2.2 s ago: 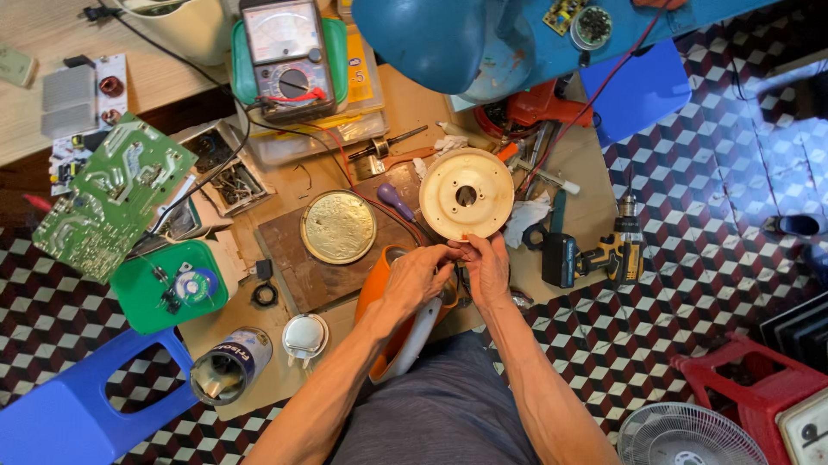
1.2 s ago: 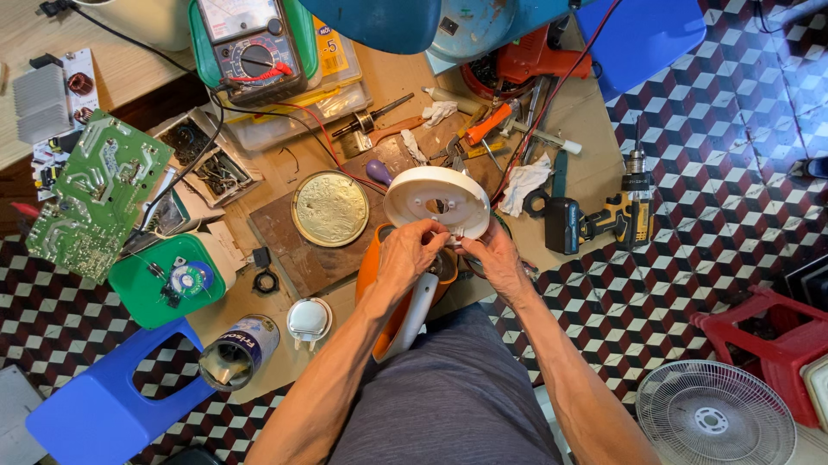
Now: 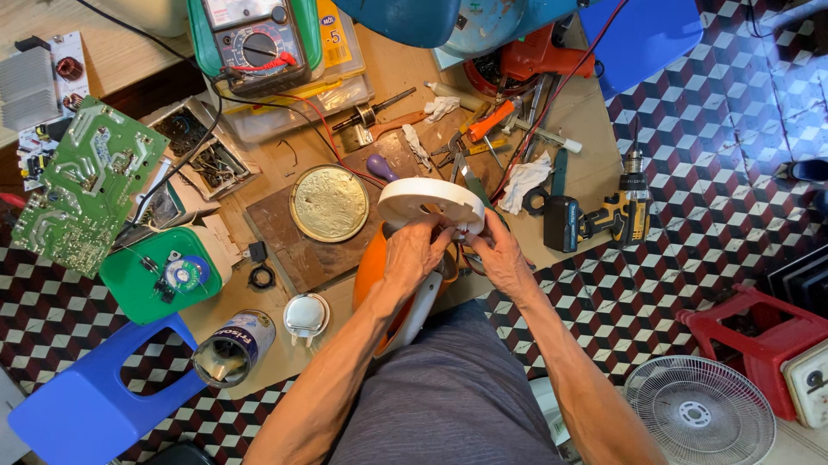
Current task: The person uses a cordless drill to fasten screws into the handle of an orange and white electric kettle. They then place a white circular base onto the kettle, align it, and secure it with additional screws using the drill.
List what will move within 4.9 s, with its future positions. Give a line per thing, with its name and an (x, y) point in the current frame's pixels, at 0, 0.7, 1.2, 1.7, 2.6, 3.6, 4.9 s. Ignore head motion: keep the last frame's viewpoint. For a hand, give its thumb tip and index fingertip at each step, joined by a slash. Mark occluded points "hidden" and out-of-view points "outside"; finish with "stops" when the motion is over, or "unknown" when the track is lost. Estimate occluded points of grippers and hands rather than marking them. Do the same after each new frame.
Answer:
orange electric kettle with white handle: (399, 294) (399, 294) (399, 294) (399, 294) (399, 294) (399, 294) (371, 285)
white circular kettle base: (431, 207) (428, 210) (437, 195) (431, 194) (428, 194) (437, 206) (422, 262)
left hand: (451, 229)/(446, 224) (451, 229)/(449, 226) (454, 231)/(452, 222) (452, 224)/(451, 219) (453, 229)/(453, 223) (428, 233)/(427, 223) (424, 317)/(387, 306)
right hand: (469, 235)/(468, 210) (465, 238)/(465, 216) (467, 231)/(470, 212) (470, 220)/(471, 187) (473, 215)/(468, 185) (478, 218)/(473, 203) (456, 293)/(441, 262)

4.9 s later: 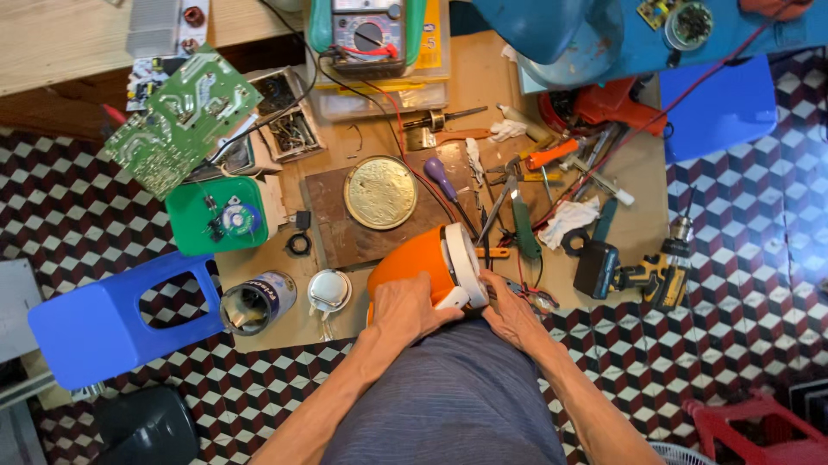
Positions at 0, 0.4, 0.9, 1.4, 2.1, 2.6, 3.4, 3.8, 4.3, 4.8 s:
orange electric kettle with white handle: (417, 269) (399, 267) (425, 246) (415, 241) (380, 258) (404, 230) (418, 209) (420, 208) (423, 213) (415, 216)
white circular kettle base: (466, 266) (462, 264) (490, 241) (477, 240) (458, 256) (440, 277) (453, 265) (453, 265) (455, 269) (449, 264)
left hand: (457, 315)/(425, 293) (437, 309)/(436, 264) (426, 237)/(427, 222) (433, 179)/(435, 200) (423, 273)/(404, 248) (405, 252)/(396, 232) (433, 258)/(408, 237) (432, 256)/(409, 236) (439, 263)/(409, 245) (428, 257)/(402, 241)
right hand: (490, 307)/(484, 273) (474, 312)/(472, 287) (473, 297)/(493, 269) (434, 279)/(461, 258) (468, 224)/(482, 183) (469, 272)/(473, 234) (494, 263)/(493, 232) (491, 263)/(493, 233) (489, 261)/(489, 233) (481, 252)/(482, 225)

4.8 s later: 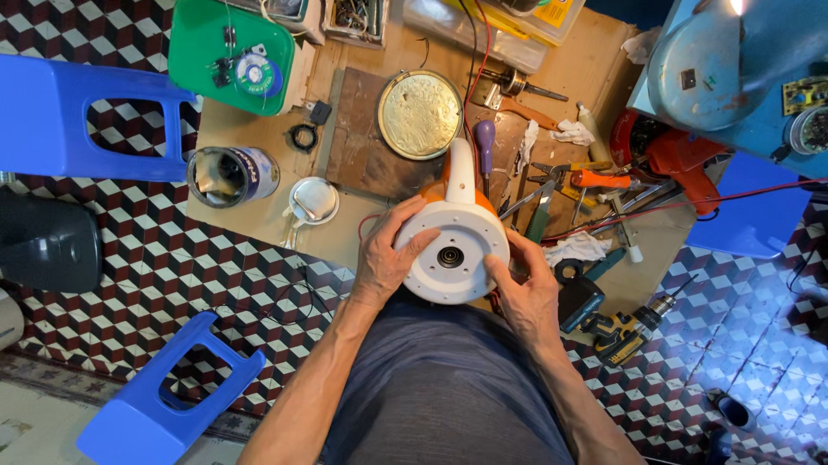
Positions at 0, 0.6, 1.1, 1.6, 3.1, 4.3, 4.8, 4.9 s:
orange electric kettle with white handle: (455, 194) (436, 196) (430, 189) (447, 155) (435, 214) (441, 196) stops
white circular kettle base: (450, 253) (431, 254) (428, 253) (442, 221) (443, 276) (433, 260) stops
left hand: (434, 235)/(418, 202) (409, 232)/(396, 202) (413, 225)/(403, 192) (439, 186)/(424, 156) (423, 329)/(383, 248) (416, 315)/(377, 229) (436, 228)/(423, 193) (437, 231)/(424, 195)
right hand: (490, 260)/(505, 232) (467, 254)/(483, 220) (447, 229)/(470, 199) (464, 190)/(474, 170) (468, 256)/(483, 228) (475, 281)/(491, 246) (465, 277)/(484, 243) (466, 274)/(488, 240)

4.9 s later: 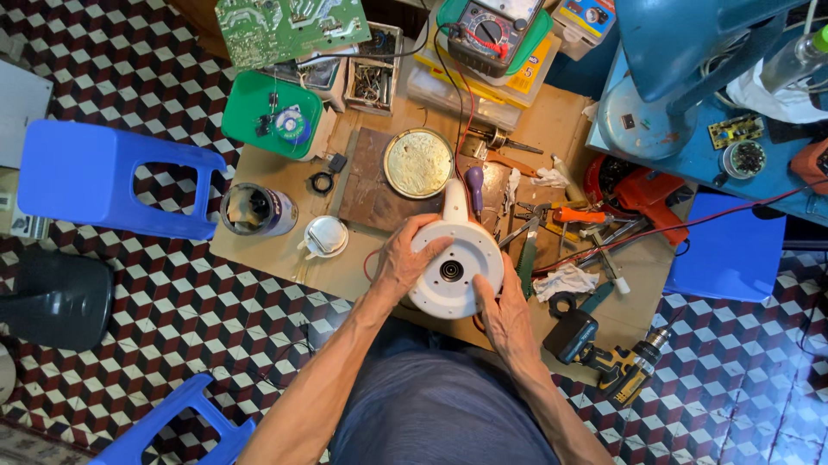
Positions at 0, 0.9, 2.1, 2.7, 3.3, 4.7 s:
orange electric kettle with white handle: (454, 212) (466, 235) (473, 236) (478, 242) (476, 209) (474, 185)
white circular kettle base: (453, 269) (471, 288) (472, 289) (471, 290) (471, 264) (462, 239)
left hand: (449, 242)/(435, 216) (467, 274)/(454, 241) (466, 281)/(451, 252) (461, 275)/(451, 243) (459, 242)/(449, 213) (463, 225)/(452, 190)
right hand: (479, 275)/(494, 249) (493, 270)/(501, 249) (484, 279)/(497, 257) (500, 282)/(507, 262) (509, 235)/(506, 229) (504, 214)/(494, 214)

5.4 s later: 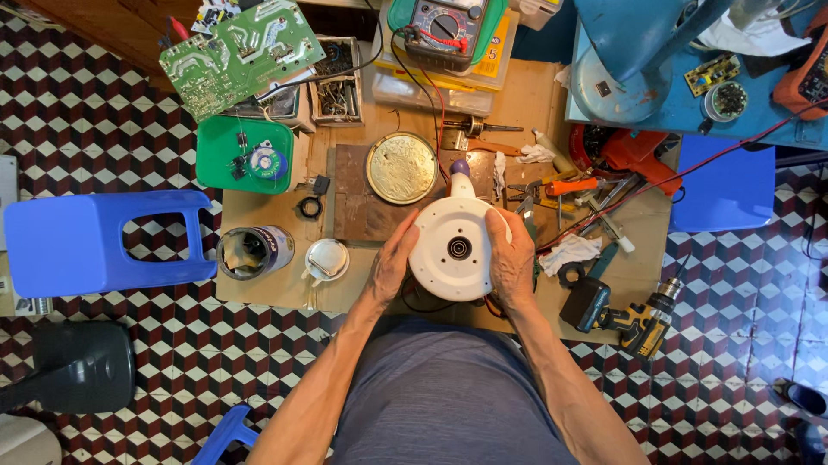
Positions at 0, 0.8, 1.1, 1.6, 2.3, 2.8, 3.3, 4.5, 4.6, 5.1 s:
orange electric kettle with white handle: (461, 194) (459, 192) (456, 193) (447, 200) (455, 195) (453, 193) (458, 195) (463, 186) (466, 185) (475, 175)
white circular kettle base: (459, 248) (467, 247) (457, 250) (447, 256) (461, 254) (458, 251) (457, 248) (457, 243) (460, 242) (478, 232)
left hand: (414, 227)/(417, 211) (412, 242)/(416, 215) (424, 251)/(408, 217) (377, 185)/(373, 179) (380, 158)/(384, 154) (376, 167)/(375, 167) (367, 167)/(365, 167) (453, 222)/(447, 216) (455, 220)/(450, 214) (473, 215)/(471, 210)
right hand: (493, 215)/(487, 213) (510, 221)/(494, 223) (500, 226)/(490, 225) (480, 224)/(487, 217) (498, 225)/(501, 218) (493, 221)/(499, 214) (492, 219)/(497, 212) (490, 207)/(491, 205) (493, 207)/(493, 204) (512, 193)/(504, 198)

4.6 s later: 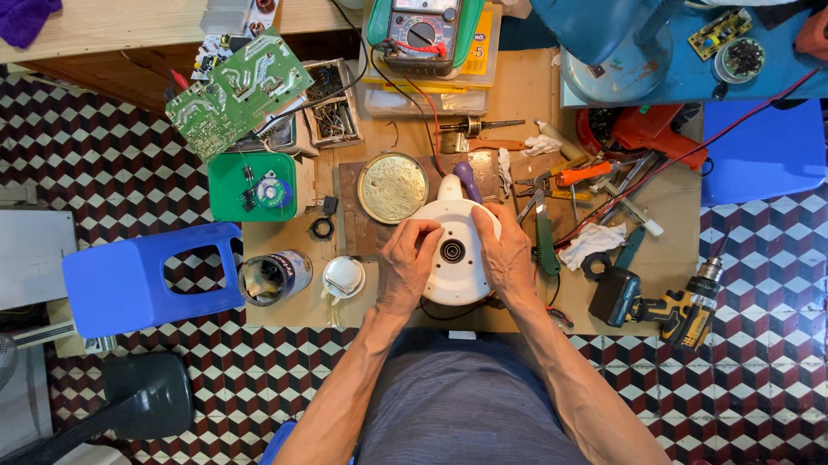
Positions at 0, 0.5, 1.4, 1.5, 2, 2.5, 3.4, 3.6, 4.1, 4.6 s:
orange electric kettle with white handle: (450, 192) (458, 181) (458, 179) (458, 176) (453, 180) (455, 180) (450, 188) (436, 197) (423, 224) (424, 226)
white circular kettle base: (453, 251) (470, 238) (476, 235) (476, 233) (472, 235) (471, 237) (487, 235) (481, 237) (474, 265) (478, 244)
left hand: (440, 230)/(434, 225) (456, 224)/(453, 218) (463, 218)/(461, 211) (464, 219)/(461, 212) (466, 225)/(464, 217) (465, 223)/(464, 215) (461, 224)/(436, 201) (456, 231)/(431, 211) (448, 261)/(420, 244) (453, 256)/(419, 250)
right hand: (479, 212)/(484, 207) (497, 194)/(494, 199) (493, 187)/(489, 189) (493, 187)/(488, 188) (487, 189)/(484, 190) (485, 190)/(484, 189) (499, 195)/(511, 175) (475, 227)/(478, 215) (439, 197)/(440, 191) (482, 142)/(484, 138)

